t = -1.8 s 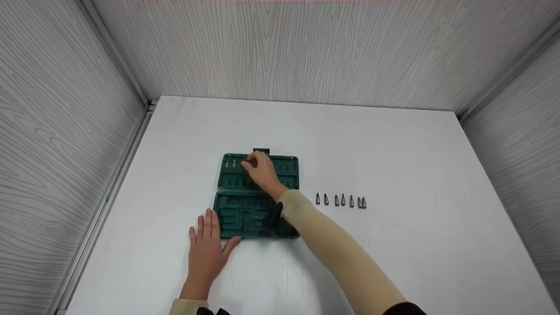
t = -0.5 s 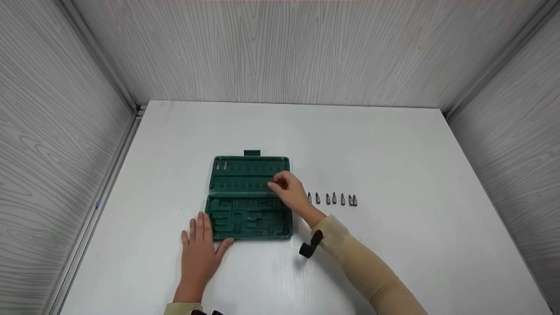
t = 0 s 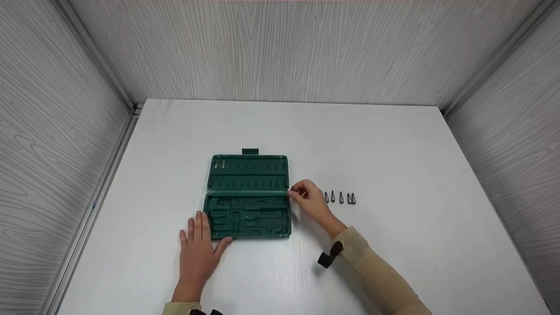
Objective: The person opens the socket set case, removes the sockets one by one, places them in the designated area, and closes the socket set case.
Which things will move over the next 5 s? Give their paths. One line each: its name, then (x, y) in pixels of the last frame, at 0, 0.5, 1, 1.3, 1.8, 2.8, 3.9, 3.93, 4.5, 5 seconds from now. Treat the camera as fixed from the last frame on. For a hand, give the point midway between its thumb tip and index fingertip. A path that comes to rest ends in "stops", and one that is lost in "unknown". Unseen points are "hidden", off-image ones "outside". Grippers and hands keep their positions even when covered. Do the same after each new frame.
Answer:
metal bit socket: (293, 188) (321, 193) (357, 192) (367, 195) (362, 197) (357, 199) stops
right hand: (287, 187) (315, 192) (351, 190) (361, 192) (357, 195) (360, 189) (307, 181) (305, 180) (271, 176) (243, 169)

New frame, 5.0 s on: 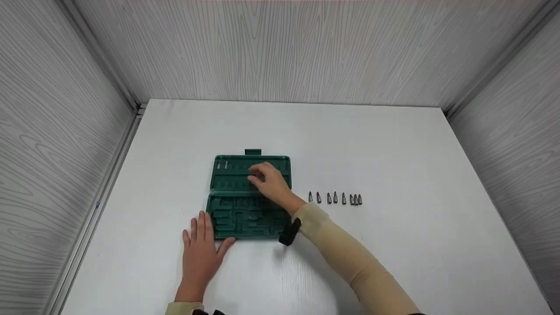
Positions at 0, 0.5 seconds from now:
right hand: (246, 170) (228, 162)

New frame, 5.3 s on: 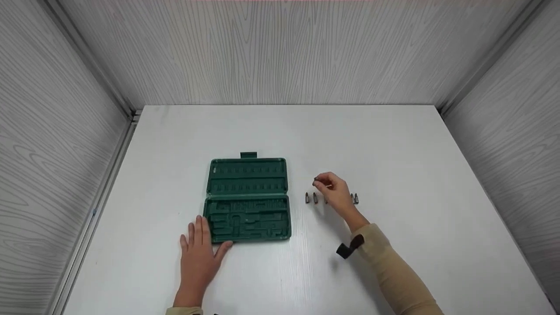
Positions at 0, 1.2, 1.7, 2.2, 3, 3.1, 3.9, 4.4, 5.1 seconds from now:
metal bit socket: (315, 181) (363, 198) stops
right hand: (310, 177) (360, 194) (362, 193) (358, 186) (304, 184) (295, 184) (240, 185) (220, 170) (209, 161)

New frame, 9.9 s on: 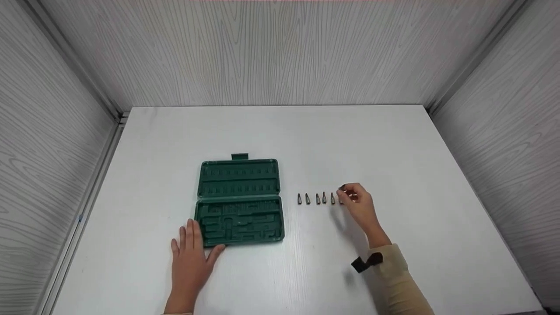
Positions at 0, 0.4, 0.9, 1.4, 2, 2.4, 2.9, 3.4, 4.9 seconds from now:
metal bit socket: (342, 188) (372, 193) (370, 197) (367, 196) (361, 196) stops
right hand: (336, 186) (366, 191) (365, 194) (363, 191) (365, 184) (335, 172) (291, 163) (271, 158) (260, 178)

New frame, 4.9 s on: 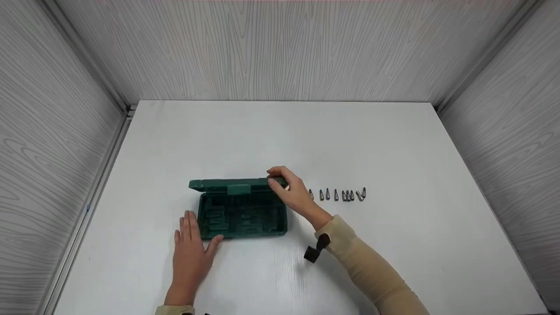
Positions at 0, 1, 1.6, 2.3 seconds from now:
left hand: (204, 219) (227, 223) (234, 225) (233, 223)
right hand: (264, 173) (258, 220) (241, 222) (241, 222)

